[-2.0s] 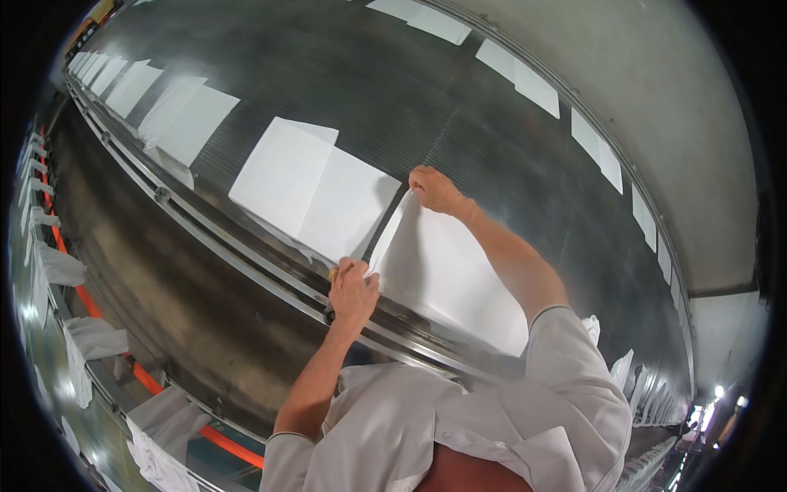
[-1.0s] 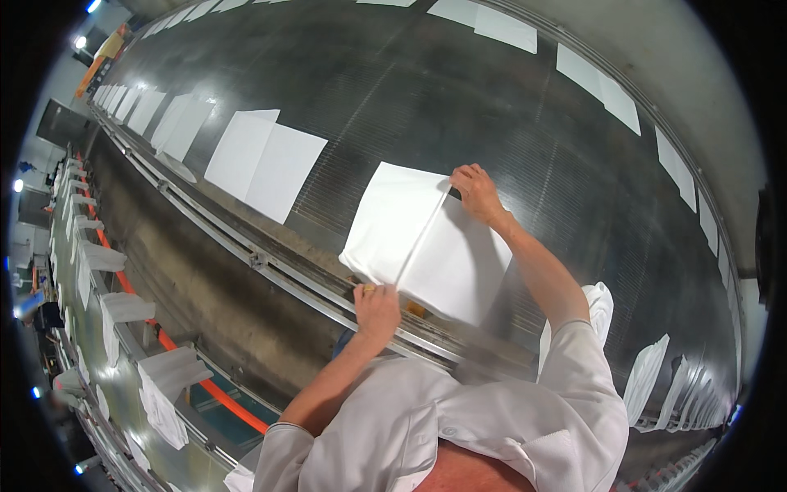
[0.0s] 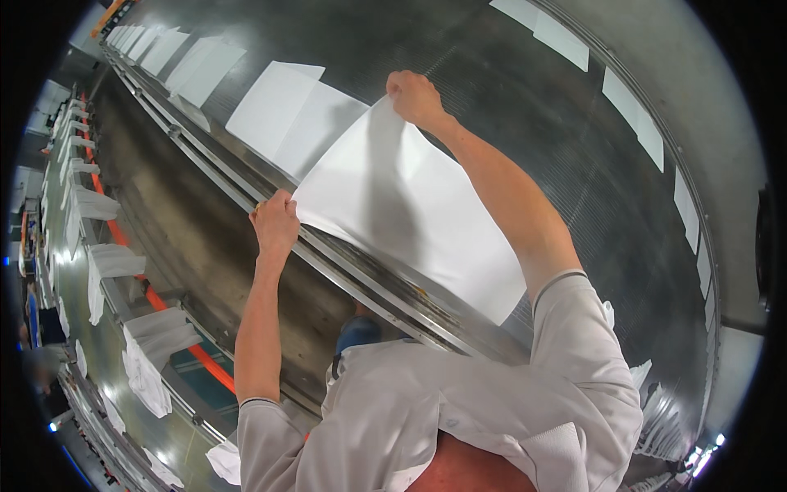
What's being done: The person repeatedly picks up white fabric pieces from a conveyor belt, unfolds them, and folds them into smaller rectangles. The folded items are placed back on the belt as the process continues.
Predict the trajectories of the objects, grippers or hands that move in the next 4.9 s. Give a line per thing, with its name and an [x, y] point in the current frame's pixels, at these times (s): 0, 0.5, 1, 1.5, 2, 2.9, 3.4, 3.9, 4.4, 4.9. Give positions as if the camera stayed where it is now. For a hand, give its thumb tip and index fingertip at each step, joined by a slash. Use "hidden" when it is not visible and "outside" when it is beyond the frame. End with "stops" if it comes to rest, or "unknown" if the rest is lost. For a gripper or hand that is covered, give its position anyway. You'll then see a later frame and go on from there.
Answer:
white fabric piece: [406, 209] [456, 232] [467, 237] [463, 240] [463, 236] [469, 238] [464, 235] [474, 235] [491, 247] [491, 247]
white fabric piece: [609, 315] [609, 315] [609, 315] [609, 315] [609, 315] [609, 315] [609, 315] [609, 315] [609, 315] [569, 350]
left hand: [291, 204]/[289, 206] [395, 279]/[393, 279] [445, 299]/[442, 299] [439, 299]/[436, 297] [455, 302]/[451, 301] [441, 311]/[446, 300] [380, 250]/[376, 240] [368, 244]/[366, 237] [367, 235]/[366, 230] [491, 294]/[490, 283]
right hand: [400, 96]/[395, 95] [477, 147]/[475, 147] [503, 194]/[506, 200] [460, 177]/[465, 176] [489, 171]/[486, 164] [518, 176]/[521, 168] [478, 190]/[495, 166] [435, 250]/[450, 214] [441, 310]/[455, 286] [547, 378]/[557, 378]

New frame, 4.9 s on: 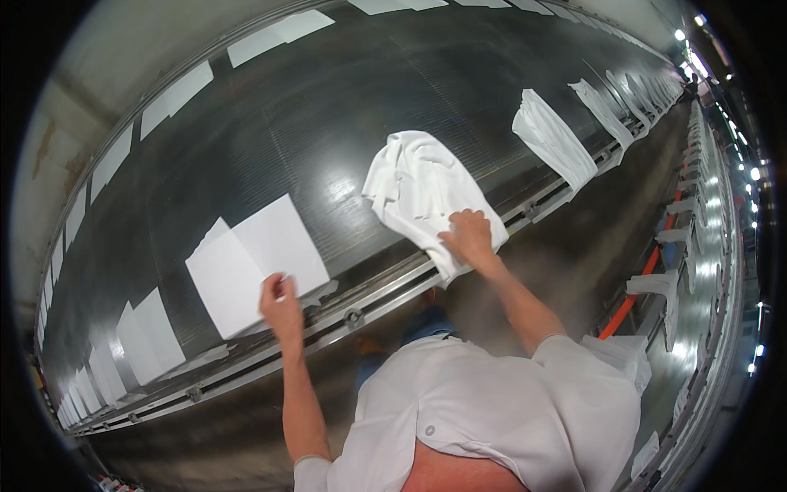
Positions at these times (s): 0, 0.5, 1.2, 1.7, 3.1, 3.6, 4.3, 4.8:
white fabric piece: [428, 199] [452, 184] [518, 178] [459, 194] [458, 134] [437, 159] [478, 137] [443, 136]
left hand: [285, 280]/[279, 276] [370, 191]/[361, 183] [312, 235]/[305, 225] [294, 203]/[311, 203] [263, 207]/[269, 203] [281, 234]/[283, 235] [253, 218]/[260, 217] [264, 208]/[266, 205]
right hand: [443, 238]/[452, 224] [430, 232]/[430, 224] [562, 182]/[559, 185] [503, 124]/[504, 132] [501, 105]/[499, 110] [480, 146]/[479, 156] [514, 121]/[510, 125] [492, 124]/[489, 127]

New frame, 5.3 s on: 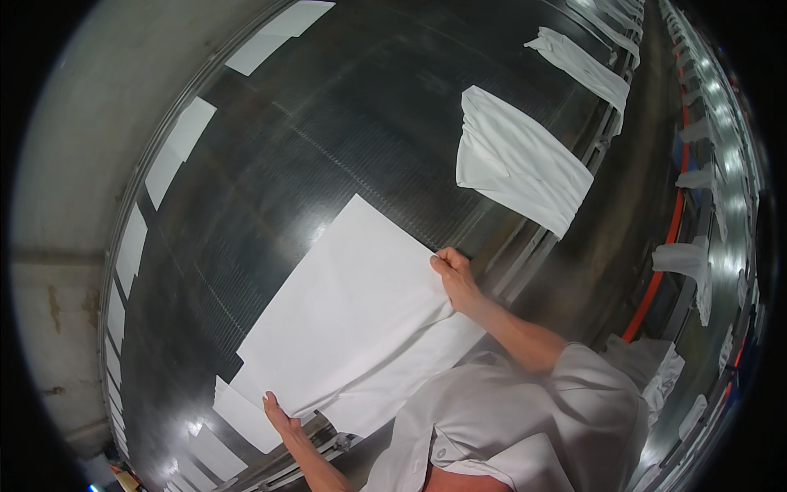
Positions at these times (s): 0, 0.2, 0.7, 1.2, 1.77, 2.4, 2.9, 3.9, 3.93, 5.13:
left hand: [267, 392]/[270, 386] [270, 396]/[273, 391] [274, 399]/[277, 392] [276, 402]/[280, 392] [282, 403]/[285, 395] [284, 404]/[286, 396] [284, 405]/[287, 396] [285, 408]/[288, 401] [286, 408]/[289, 401] [421, 261]/[388, 233]
right hand: [431, 258]/[433, 265] [438, 264]/[440, 271] [444, 271]/[445, 278] [447, 273]/[447, 279] [448, 271]/[451, 277] [450, 271]/[451, 275] [448, 275]/[451, 276] stops

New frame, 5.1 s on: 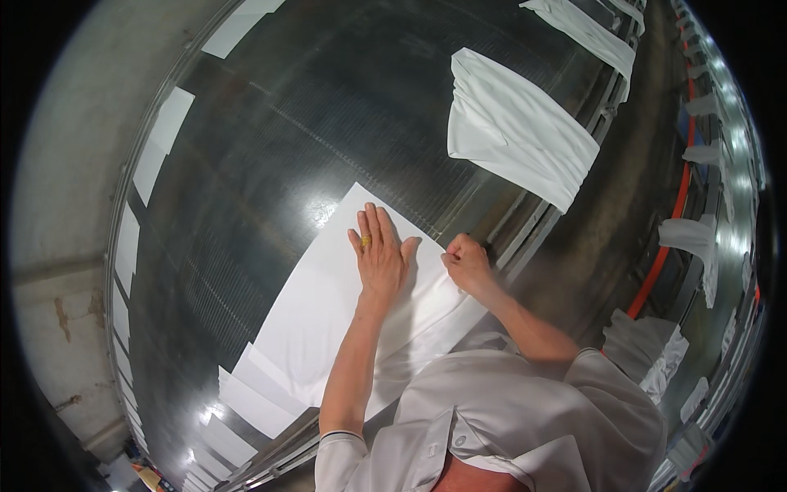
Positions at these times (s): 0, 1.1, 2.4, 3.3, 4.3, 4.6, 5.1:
white fabric piece: [357, 301] [361, 305] [370, 345] [345, 296] [322, 327] [325, 310] [345, 293]
left hand: [413, 239]/[377, 210] [419, 257]/[397, 222] [371, 421]/[373, 420] [347, 381]/[342, 381] [324, 390]/[315, 395] [350, 370]/[352, 372] [394, 323]/[392, 327]
right hand: [445, 255]/[452, 254] [446, 265]/[446, 259] [508, 320]/[512, 328] [431, 296]/[452, 281] [258, 340]/[256, 344] [260, 304]/[260, 310] [298, 243]/[293, 252]

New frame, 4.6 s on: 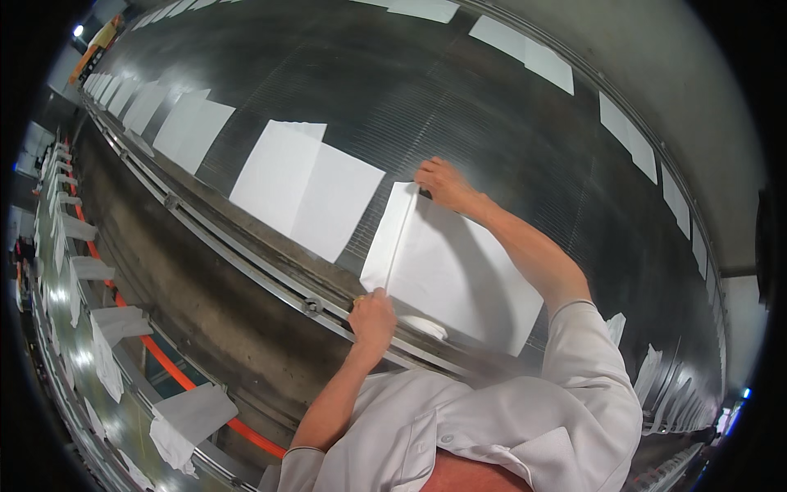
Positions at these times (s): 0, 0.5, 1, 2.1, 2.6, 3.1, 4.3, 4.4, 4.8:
white fabric piece: [453, 264] [468, 279] [490, 282] stops
white fabric piece: [615, 328] [615, 328] [615, 328] [615, 328] [588, 369] [590, 368] [596, 376] [598, 375] [607, 376]
left hand: [387, 298]/[382, 299] [449, 329]/[446, 329] [448, 340]/[448, 329] [384, 425]/[379, 417] [547, 366]/[552, 351] [568, 324]/[571, 319] [541, 344]/[530, 340] [536, 349]/[527, 345] [532, 345]/[527, 341]
right hand: [428, 186]/[422, 185] [494, 223]/[488, 221] [474, 190]/[485, 165] [495, 378]/[510, 360] [570, 384]/[577, 380] [595, 380]/[593, 381] [613, 381]/[606, 384] [610, 386]/[603, 387] [619, 391]/[616, 388]

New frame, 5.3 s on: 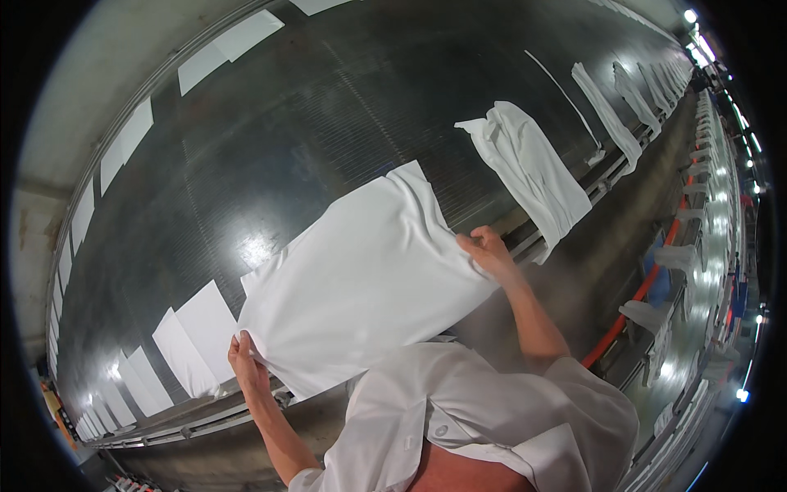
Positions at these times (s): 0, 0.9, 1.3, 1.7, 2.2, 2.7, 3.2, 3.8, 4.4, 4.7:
white fabric piece: [366, 280] [365, 297] [343, 248] [342, 262] [345, 263] [357, 257] [358, 259] [345, 270] stops
left hand: [245, 331]/[248, 329] [195, 328]/[203, 325] [191, 291]/[195, 283] [211, 314]/[215, 311] [212, 327]/[218, 323] unknown
right hand: [461, 238]/[470, 241] [481, 206]/[478, 212] [446, 185]/[445, 189] [426, 229]/[426, 236] [436, 243]/[433, 250] [440, 246]/[437, 254] [441, 248]/[439, 254] stops

